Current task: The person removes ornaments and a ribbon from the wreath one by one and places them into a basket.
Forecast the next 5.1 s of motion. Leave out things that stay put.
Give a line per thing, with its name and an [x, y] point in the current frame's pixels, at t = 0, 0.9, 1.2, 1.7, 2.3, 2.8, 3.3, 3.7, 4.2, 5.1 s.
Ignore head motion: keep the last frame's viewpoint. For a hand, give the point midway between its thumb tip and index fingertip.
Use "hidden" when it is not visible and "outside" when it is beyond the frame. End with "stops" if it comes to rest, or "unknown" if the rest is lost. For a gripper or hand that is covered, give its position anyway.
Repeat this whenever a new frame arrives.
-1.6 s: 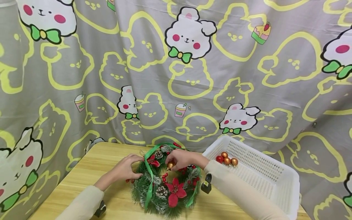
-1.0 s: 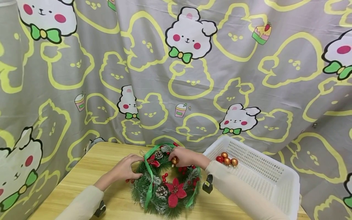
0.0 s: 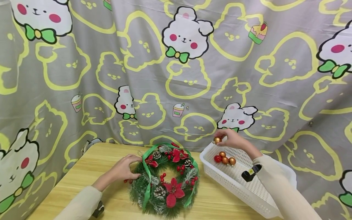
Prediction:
gold ball ornament: [217, 141] [241, 159] [241, 163] [241, 165] stops
green ribbon: [155, 148] [155, 148] [155, 148] [155, 148] [155, 148] [155, 148] [155, 148] [155, 148] [155, 148] [169, 134]
right hand: [216, 142] [242, 161] [243, 164] [243, 167] [241, 165] [231, 153] [199, 140] [182, 144] [179, 150] [173, 134]

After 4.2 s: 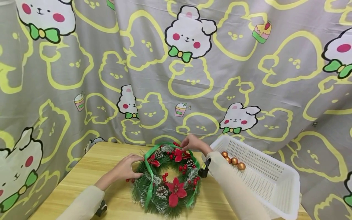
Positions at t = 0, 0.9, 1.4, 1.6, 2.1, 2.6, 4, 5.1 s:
green ribbon: [157, 147] [171, 134] [174, 120] [180, 116] [197, 116] [209, 119] hidden [232, 136]
right hand: [181, 150] [175, 134] [177, 118] [184, 115] [200, 112] [213, 112] unknown

